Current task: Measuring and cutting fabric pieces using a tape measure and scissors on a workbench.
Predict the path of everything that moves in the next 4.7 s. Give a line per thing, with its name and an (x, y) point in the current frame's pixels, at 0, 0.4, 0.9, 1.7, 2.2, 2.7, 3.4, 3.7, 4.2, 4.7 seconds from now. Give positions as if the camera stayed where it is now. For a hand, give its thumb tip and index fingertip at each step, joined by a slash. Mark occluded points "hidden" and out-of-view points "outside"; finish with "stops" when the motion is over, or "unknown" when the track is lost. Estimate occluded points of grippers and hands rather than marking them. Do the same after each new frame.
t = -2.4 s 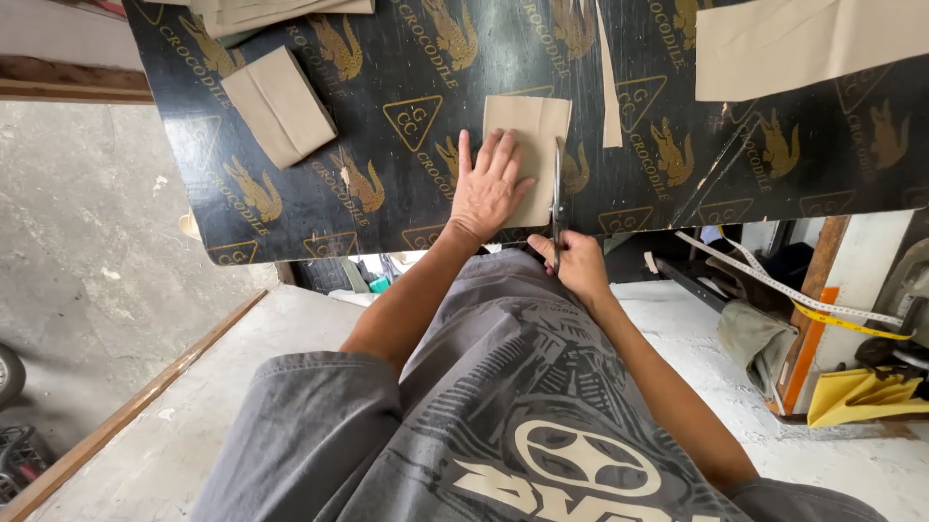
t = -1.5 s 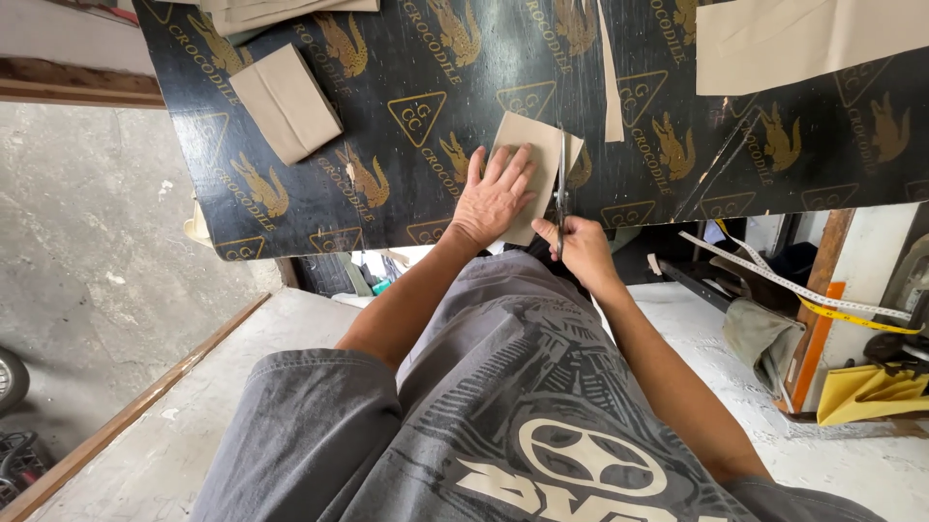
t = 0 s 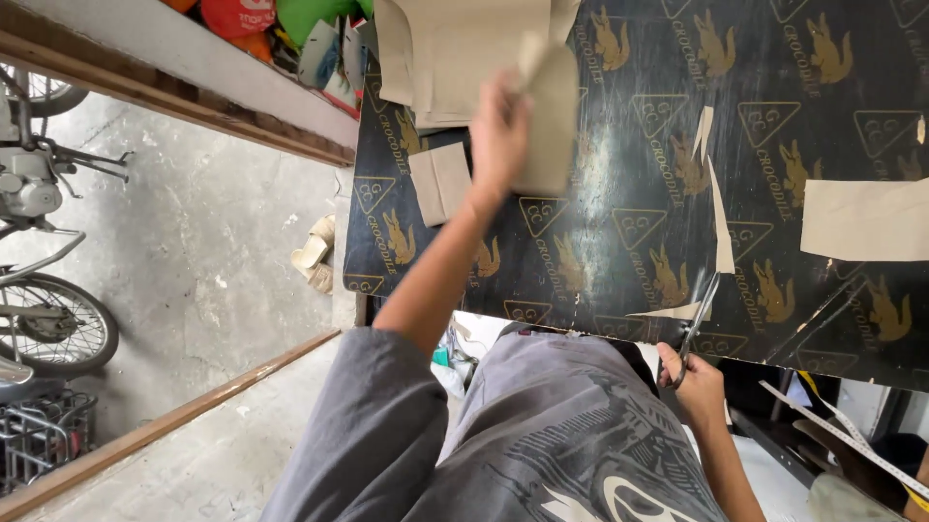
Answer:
metal tailor scissors: (694, 328) (696, 329) (692, 328) outside outside outside stops
beige fabric pocket piece: (543, 123) (484, 43) (484, 43) hidden hidden hidden hidden hidden hidden hidden
small folded beige fabric rectangle: (440, 183) (440, 183) (492, 163) (498, 31) stops
long wide beige fabric strip: (871, 220) (871, 220) (871, 220) outside (738, 161) (732, 147) (701, 167) (701, 167) (722, 162) (688, 172)
long thin beige fabric offcut: (718, 203) (718, 203) (718, 203) (718, 203) (741, 134) (743, 102) (687, 159) (765, 143) outside outside
left hand: (526, 102)/(514, 78) (441, 134)/(392, 133) (470, 166)/(459, 150) (831, 250)/(848, 216) (717, 307)/(721, 288) (677, 215)/(701, 208) (559, 246)/(578, 223) (572, 254)/(593, 214) (751, 297)/(763, 269) (710, 286)/(713, 261)
right hand: (661, 347)/(664, 381) (661, 345)/(669, 379) (679, 362)/(700, 390) outside outside (709, 323)/(740, 288) outside outside outside (926, 332)/outside

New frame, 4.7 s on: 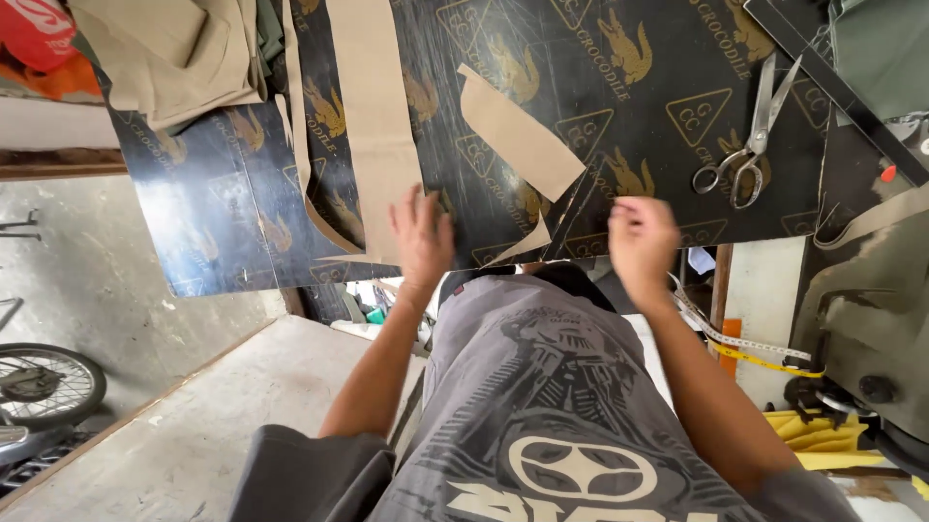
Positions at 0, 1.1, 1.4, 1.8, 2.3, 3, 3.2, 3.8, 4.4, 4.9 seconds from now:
metal tailor scissors: (756, 142) (577, 194) (581, 179) (596, 282) (575, 257) (579, 246) (580, 241) (577, 214) (570, 190) (564, 171)
long wide beige fabric strip: (374, 116) (376, 149) stops
curved beige fabric piece: (520, 133) (520, 133) (520, 133) (523, 131) (518, 141) (516, 137) (516, 135) (504, 135) (498, 135) (494, 133)
left hand: (449, 218)/(438, 194) (509, 154)/(513, 134) (508, 148)/(514, 124) (539, 190)/(527, 134) (540, 198)/(529, 142) stops
right hand: (620, 212)/(620, 202) (563, 226)/(566, 216) (565, 209)/(568, 203) (578, 307)/(582, 317) (557, 291)/(562, 288) (550, 275)/(568, 286) (549, 272)/(568, 280) (541, 244)/(561, 251) (532, 219)/(560, 229) (522, 197)/(545, 208)

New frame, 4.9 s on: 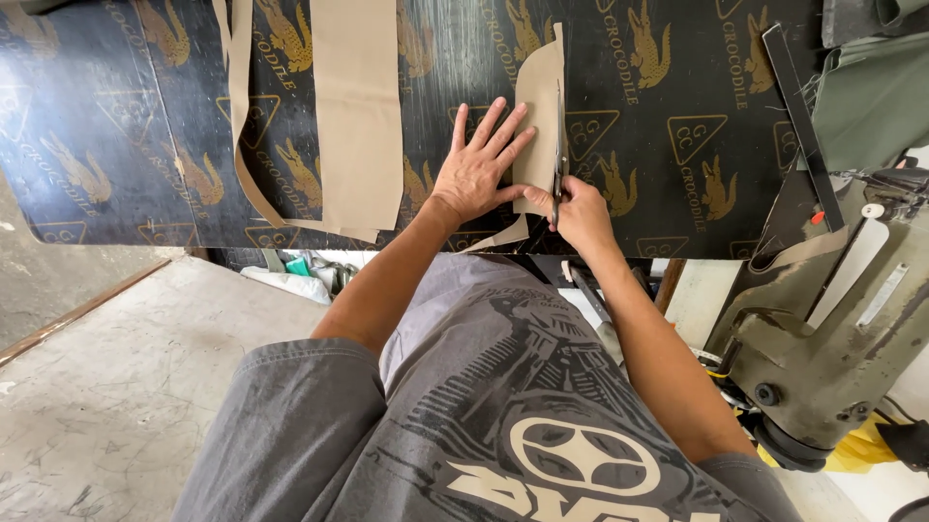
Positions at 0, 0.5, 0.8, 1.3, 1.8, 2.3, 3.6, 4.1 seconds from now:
metal tailor scissors: (559, 160) (558, 139) (558, 128) (617, 186) (605, 150) (618, 155) (547, 273) (535, 241)
curved beige fabric piece: (539, 128) (538, 124) (537, 124) (545, 119) (546, 134) (543, 128) (499, 133) (491, 138)
left hand: (534, 191)/(536, 126) (530, 194)/(534, 127) (531, 194)/(535, 128) (574, 179)/(550, 151) (548, 193)/(543, 160) (542, 159)/(540, 156) (514, 171)/(496, 110) (505, 202)/(485, 118)
right hand: (526, 189)/(545, 203) (526, 164)/(546, 185) (523, 149)/(544, 172) (583, 204)/(586, 225) (591, 183)/(599, 192) (585, 187)/(600, 200) (537, 304)/(542, 318) (517, 281)/(528, 276)

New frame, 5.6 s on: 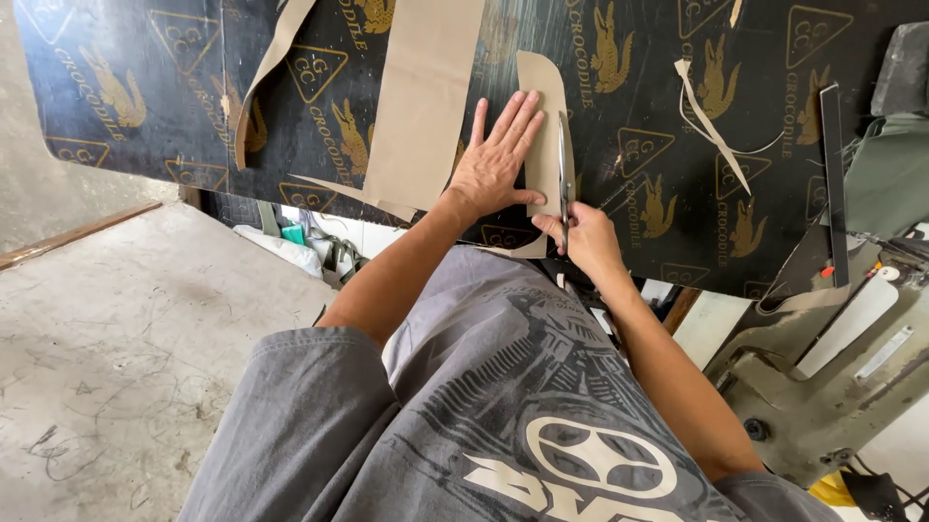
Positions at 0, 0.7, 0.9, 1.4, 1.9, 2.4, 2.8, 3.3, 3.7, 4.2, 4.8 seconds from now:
metal tailor scissors: (563, 184) (559, 137) (581, 143) (618, 230) (480, 214) (610, 190) (617, 183) stops
long wide beige fabric strip: (428, 80) (428, 80) (428, 80) (428, 80) (428, 80) (428, 80) (469, 60) (458, 138) (406, 164) (413, 160) (385, 112)
curved beige fabric piece: (546, 133) (537, 135) (536, 135) outside outside outside outside stops
left hand: (545, 205)/(543, 110) (538, 202)/(540, 111) (554, 152)/(511, 88) outside (338, 79)/(346, 57) (314, 255)/(308, 242) (452, 241)/(456, 234) (396, 177)/(412, 108) (312, 157)/(309, 150) (295, 95)/(276, 88) (289, 59)/(296, 33)
right hand: (534, 219)/(557, 235) (528, 171)/(552, 190) (551, 175)/(558, 185) (586, 229)/(578, 243) (440, 226)/(453, 239) (567, 220)/(601, 211) (462, 243)/(484, 212) (505, 260)/(513, 236) (510, 237)/(515, 238) (526, 221)/(534, 235) (517, 169)/(521, 183)

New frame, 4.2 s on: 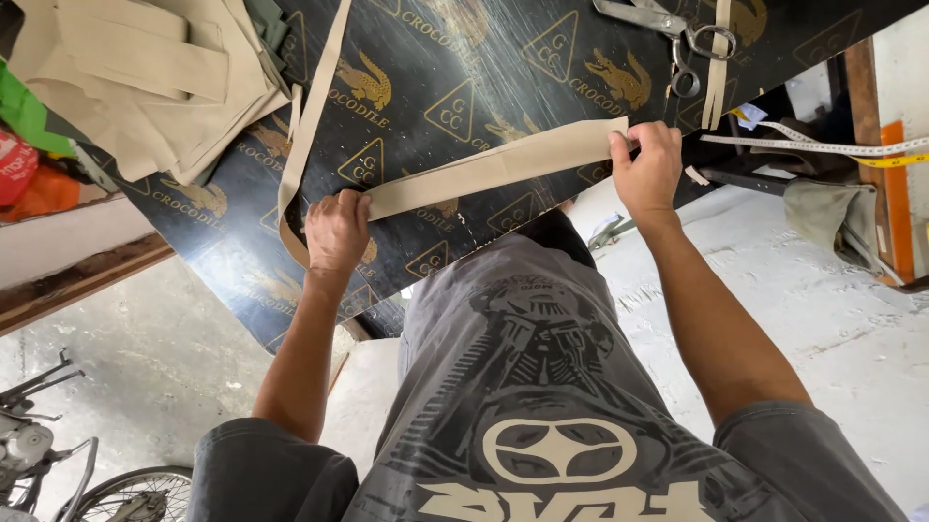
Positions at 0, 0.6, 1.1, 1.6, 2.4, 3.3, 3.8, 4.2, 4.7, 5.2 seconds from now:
metal tailor scissors: (675, 26) (675, 26) (675, 26) (675, 26) (679, 24) (706, 120) (678, 127) (669, 126) (642, 128) (616, 126)
long wide beige fabric strip: (479, 173) (432, 155) (422, 163) (418, 165) (422, 164) (481, 121) (501, 118) stops
left hand: (369, 198)/(354, 205) (347, 174)/(339, 152) (509, 146)/(499, 103) (500, 153)/(493, 107) (500, 147)/(467, 147) (582, 133)/(536, 132) (615, 142)/(535, 129) stops
right hand: (611, 135)/(629, 140) (567, 98)/(579, 106) (513, 142)/(513, 140) (522, 155)/(513, 128) (698, 63)/(710, 24) (751, 144)/(795, 126) (705, 163)/(721, 148) (697, 163)/(725, 147) (661, 176)/(699, 147) (635, 173)/(672, 142)

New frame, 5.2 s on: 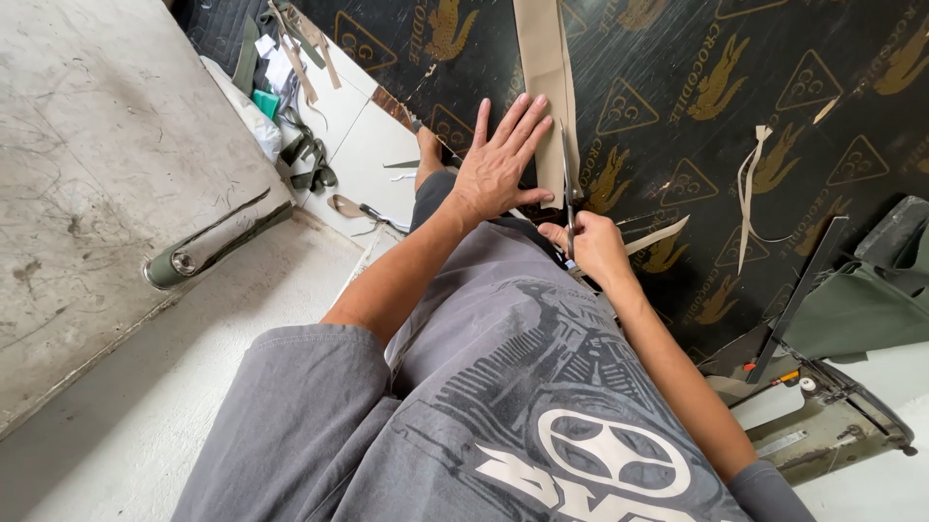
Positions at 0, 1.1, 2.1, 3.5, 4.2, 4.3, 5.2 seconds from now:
metal tailor scissors: (568, 194) (562, 135) (589, 90) (537, 179) (489, 129) (494, 112) (524, 105)
long wide beige fabric strip: (546, 70) (541, 59) (546, 54) outside outside outside outside
left hand: (554, 198)/(551, 115) (544, 152)/(538, 79) (536, 103)/(544, 1) outside (505, 39)/outside (495, 62)/outside (487, 73)/outside
right hand: (538, 228)/(573, 245) (537, 176)/(564, 199) (588, 145)/(620, 154) (490, 204)/(491, 241) (428, 139)/(416, 182) (435, 128)/(423, 170) (470, 102)/(453, 148)

